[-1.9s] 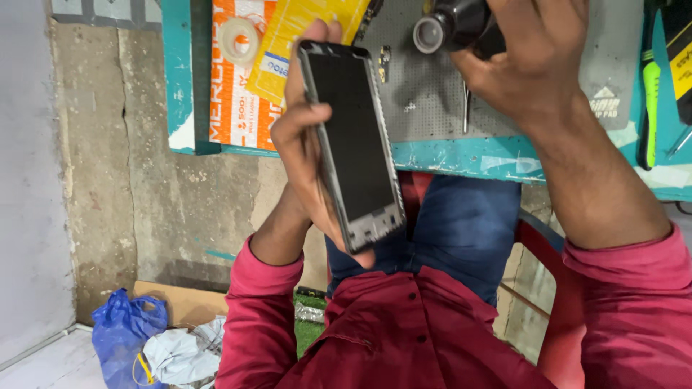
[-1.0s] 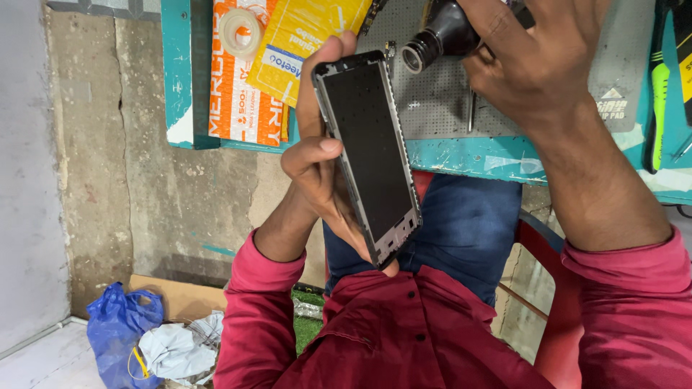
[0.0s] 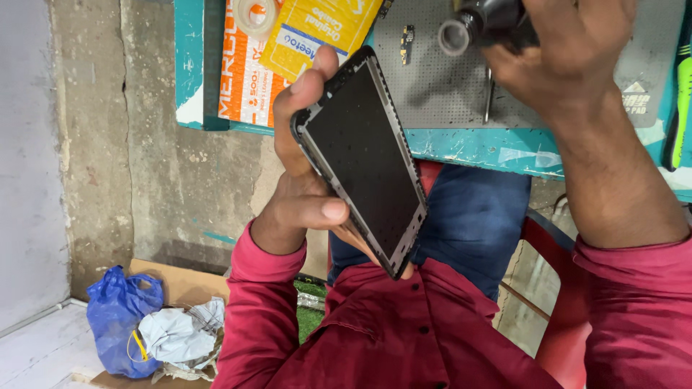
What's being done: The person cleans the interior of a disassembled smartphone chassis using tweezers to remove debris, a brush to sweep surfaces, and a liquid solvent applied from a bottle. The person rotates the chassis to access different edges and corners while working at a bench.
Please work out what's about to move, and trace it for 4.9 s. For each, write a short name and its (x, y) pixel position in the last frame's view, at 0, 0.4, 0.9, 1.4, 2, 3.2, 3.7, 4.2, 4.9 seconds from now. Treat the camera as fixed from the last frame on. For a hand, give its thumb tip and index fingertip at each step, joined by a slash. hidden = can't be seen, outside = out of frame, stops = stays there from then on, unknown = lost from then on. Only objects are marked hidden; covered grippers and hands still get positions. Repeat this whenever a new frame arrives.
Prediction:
black smartphone chassis: (361, 158) (353, 137) (349, 128) (335, 122) (323, 121) (307, 122) stops
dark brown solvent bottle: (495, 15) (473, 44) (464, 49) (454, 56) (445, 64) (444, 70) (445, 70) (453, 66) (475, 51)
left hand: (431, 249)/(329, 212) (404, 234)/(319, 172) (409, 230)/(326, 169) (390, 208)/(298, 167) (361, 196)/(228, 103) (276, 173)/(212, 73) (280, 167)/(200, 68) (278, 168)/(193, 59) (276, 171)/(193, 64)
right hand: (497, 18)/outside (493, 38)/(482, 16) (490, 40)/(466, 26) (483, 39)/(447, 42) (487, 44)/(440, 52) (480, 52)/(444, 63) (478, 58)/(445, 61) (479, 59)/(453, 43) (467, 54)/outside

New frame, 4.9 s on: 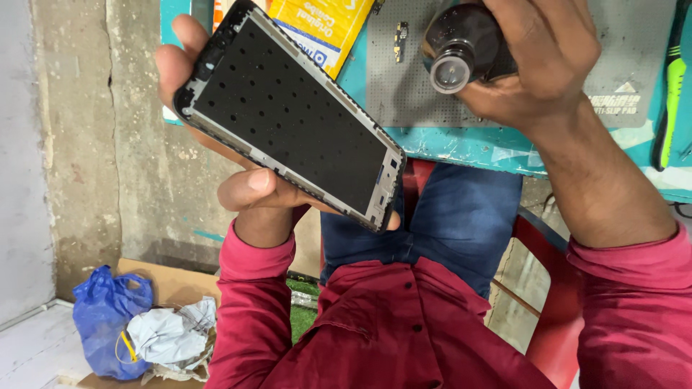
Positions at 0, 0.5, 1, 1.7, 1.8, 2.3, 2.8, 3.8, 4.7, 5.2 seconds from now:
black smartphone chassis: (292, 115) (289, 118) (291, 114) (293, 111) (290, 112) (290, 109) (291, 104) (278, 101) (257, 97) (253, 97)
dark brown solvent bottle: (467, 45) (471, 30) (466, 27) (459, 38) (457, 39) (449, 62) (451, 67) (447, 73) (449, 74) (457, 70)
left hand: (261, 171)/(170, 58) (265, 169)/(169, 60) (272, 163)/(191, 65) (273, 153)/(195, 45) (273, 156)/(193, 46) (291, 173)/(199, 59) (343, 186)/(236, 97) (361, 207)/(256, 119) (300, 153)/(233, 114) (225, 130)/(236, 79)
right hand: (458, 49)/outside (439, 66)/outside (437, 71)/outside (431, 77)/(481, 12) (433, 78)/(478, 6) (443, 70)/(463, 17) (495, 44)/(447, 63) (443, 72)/(435, 88) (446, 80)/(437, 95) (452, 74)/(438, 82)

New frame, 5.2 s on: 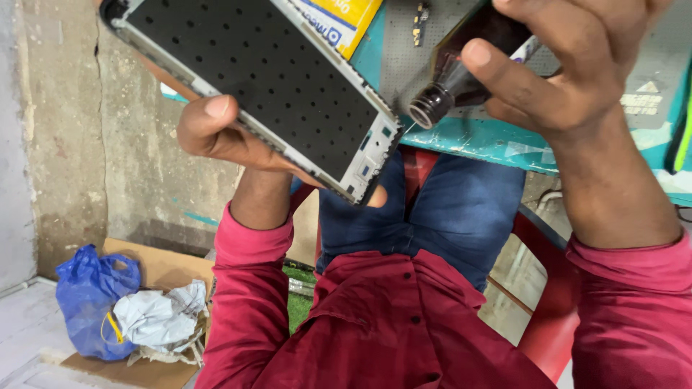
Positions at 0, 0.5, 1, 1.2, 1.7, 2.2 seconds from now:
black smartphone chassis: (256, 76) (256, 74) (372, 111) (382, 115) (413, 162) (412, 157)
dark brown solvent bottle: (478, 56) (572, 11) hidden hidden hidden hidden
left hand: (224, 111)/(239, 55) (190, 99)/outside (378, 212)/(332, 53) (371, 229)/(351, 70) (390, 255)/(395, 118) (390, 247)/(395, 107)
right hand: (471, 61)/(457, 68) (536, 25)/outside unknown

